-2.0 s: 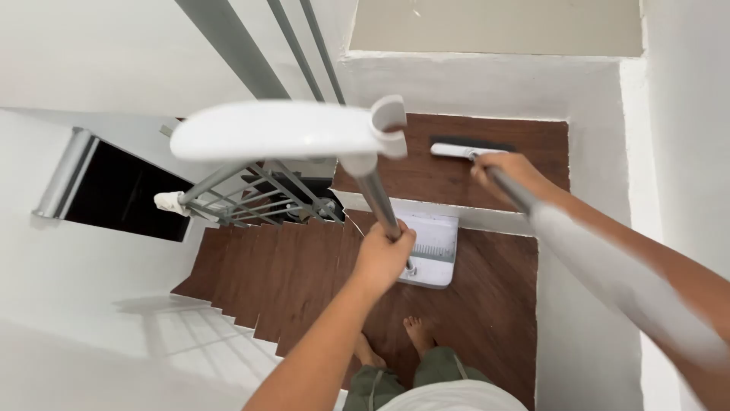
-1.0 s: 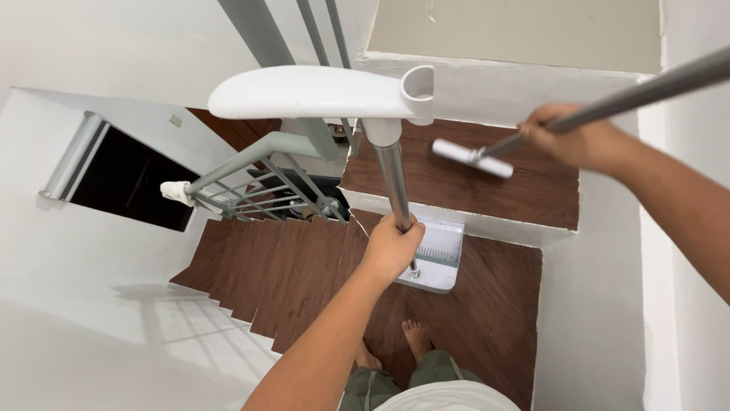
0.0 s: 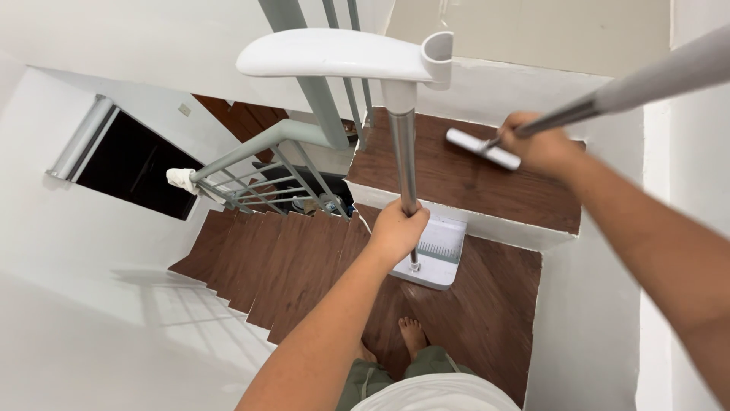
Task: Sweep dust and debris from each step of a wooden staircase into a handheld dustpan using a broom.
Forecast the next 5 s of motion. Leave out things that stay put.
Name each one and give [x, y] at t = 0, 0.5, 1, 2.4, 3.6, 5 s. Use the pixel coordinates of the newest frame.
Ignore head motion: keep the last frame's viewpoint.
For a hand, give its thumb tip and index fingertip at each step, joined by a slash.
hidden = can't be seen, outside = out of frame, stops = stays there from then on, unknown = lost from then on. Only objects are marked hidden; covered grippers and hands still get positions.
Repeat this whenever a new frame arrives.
white long-handled dustpan: [436, 250] [423, 241] [400, 224] [372, 221] [351, 211] [357, 223]
white broom with metal handle: [482, 150] [522, 125] [455, 130] [393, 165] [402, 125] [383, 130]
left hand: [426, 212]/[421, 221] [405, 208]/[402, 216] [378, 199]/[374, 203] [354, 193]/[351, 200] [336, 197]/[333, 202] [338, 205]/[336, 208]
right hand: [501, 132]/[502, 135] [545, 101]/[549, 109] [465, 97]/[468, 105] [414, 153]/[417, 155] [372, 86]/[381, 89] [391, 121]/[394, 124]

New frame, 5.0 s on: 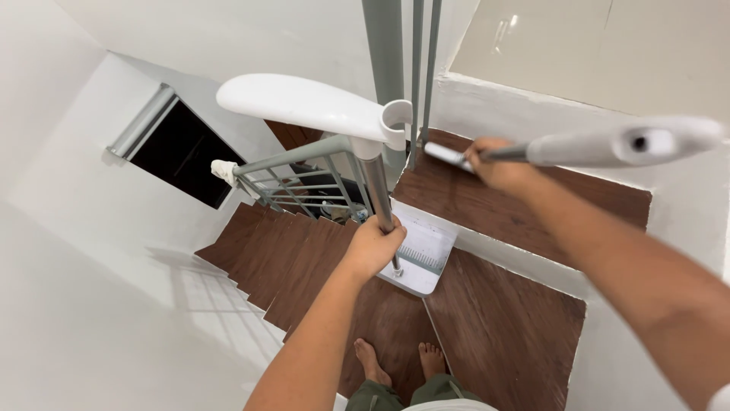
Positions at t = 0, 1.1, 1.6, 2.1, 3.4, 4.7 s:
white long-handled dustpan: [420, 251] [439, 267] [443, 270] [454, 281] [508, 299] [460, 282]
white broom with metal handle: [456, 159] [474, 224] [484, 214] [561, 180] [578, 245] [520, 216]
left hand: [403, 230]/[399, 232] [417, 244]/[412, 248] [419, 243]/[415, 245] [430, 254]/[424, 256] [490, 266]/[483, 266] [431, 269]/[428, 273]
right hand: [466, 152]/[468, 154] [508, 204]/[504, 205] [500, 225]/[500, 226] [591, 159]/[594, 167] [699, 225]/[693, 233] [541, 209]/[546, 212]

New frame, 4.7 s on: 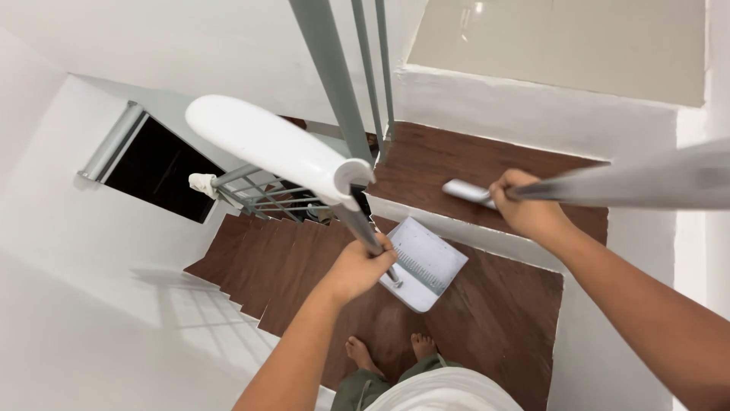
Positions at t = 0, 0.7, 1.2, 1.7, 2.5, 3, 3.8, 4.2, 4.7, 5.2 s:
white long-handled dustpan: [422, 265] [338, 231] [354, 246] [436, 273] [486, 274] [456, 265] [356, 276] [349, 273] [321, 264] [309, 248]
white broom with metal handle: [477, 195] [383, 142] [402, 240] outside outside outside [450, 390] outside [439, 334] [437, 298]
left hand: [393, 255]/[391, 259] [316, 230]/[315, 234] [324, 238]/[322, 238] [382, 266]/[376, 265] [371, 247]/[367, 251] [354, 235]/[355, 242] [330, 202]/[328, 209] [318, 211]/[316, 217] [300, 192]/[295, 203] [281, 208]/[275, 213]
right hand: [495, 186]/[500, 189] [433, 139]/[436, 141] [488, 289]/[484, 296] outside unknown

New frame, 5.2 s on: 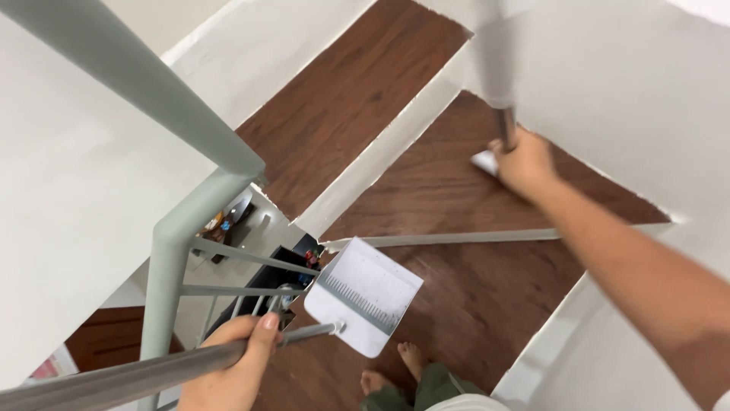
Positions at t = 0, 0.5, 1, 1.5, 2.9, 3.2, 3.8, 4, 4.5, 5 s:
white long-handled dustpan: [364, 296] [330, 310] [354, 315] [359, 325] [365, 277] [356, 272] [323, 282] [317, 288] [308, 313] [301, 342]
white broom with metal handle: [488, 163] [503, 139] [409, 219] [430, 212] [520, 138] [492, 96] [434, 146] [478, 118] [371, 205] [495, 167]
left hand: [277, 313]/[276, 333] [263, 337]/[267, 350] [310, 315]/[311, 329] [339, 325]/[342, 341] [303, 305]/[310, 321] [296, 310]/[304, 324] [286, 313]/[288, 325] [287, 314]/[289, 328] [286, 322]/[288, 335] [279, 342]/[284, 350]
right hand: [493, 145]/[500, 144] [541, 93]/[549, 107] [441, 181]/[453, 190] [444, 202]/[444, 206] [534, 57]/[541, 64] [544, 21]/[549, 41] [486, 67]/[491, 74] [515, 31]/[524, 46] [371, 191]/[387, 201] [530, 122]/[532, 136]

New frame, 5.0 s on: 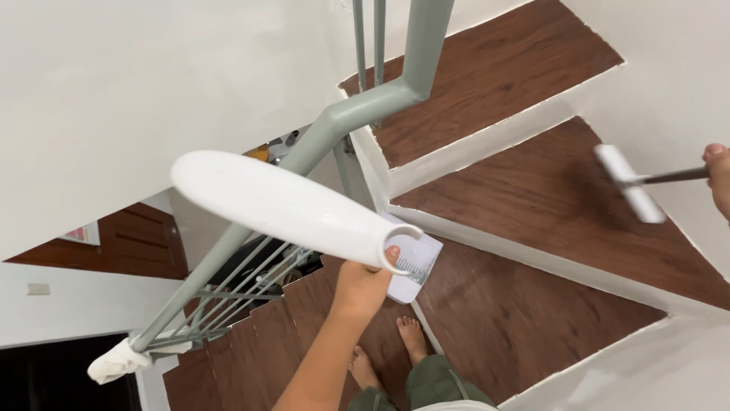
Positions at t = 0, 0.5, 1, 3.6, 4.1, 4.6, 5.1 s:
white long-handled dustpan: [413, 260] [415, 265] [399, 275] [448, 316] [390, 304] [461, 313] [448, 318]
white broom with metal handle: [627, 183] [465, 205] [505, 205] [602, 363] [590, 347] [634, 330] [590, 335]
left hand: [396, 252]/[391, 264] [402, 244]/[396, 264] [387, 250]/[381, 266] [343, 288]/[351, 287] [293, 252]/[297, 253] [346, 264]/[351, 265] [398, 267]/[403, 268]
right hand: [693, 149]/[684, 165] [488, 202]/[491, 212] [624, 211]/[618, 229] outside outside [722, 351]/outside [552, 397]/[548, 381]

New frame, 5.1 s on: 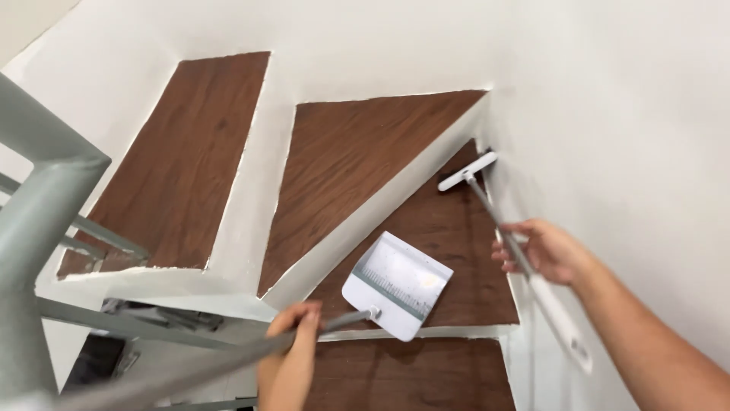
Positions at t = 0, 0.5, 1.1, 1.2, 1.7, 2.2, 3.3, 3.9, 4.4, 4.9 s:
white long-handled dustpan: [397, 285] [390, 288] [412, 243] [411, 240] [411, 229] [418, 205] [402, 215] [405, 226] [411, 199] [408, 219]
white broom with metal handle: [468, 171] [465, 172] [485, 134] [483, 133] [483, 138] [482, 135] [466, 180] [484, 216] [478, 137] [453, 180]
left hand: [310, 315]/[317, 309] [355, 258]/[358, 262] [383, 219]/[382, 229] [382, 217]/[382, 229] [382, 205]/[382, 219] [389, 200]/[385, 210] [381, 195]/[382, 213] [367, 199]/[369, 219] [379, 195]/[380, 208] [374, 206]/[378, 220]
right hand: [513, 230]/[499, 229] [503, 291]/[502, 301] [485, 195]/[483, 203] [507, 166]/[497, 175] [547, 66]/[552, 65] [517, 36]/[514, 49] [480, 67]/[484, 73] [544, 49]/[546, 42] [470, 58]/[473, 71] [403, 107]/[410, 112]

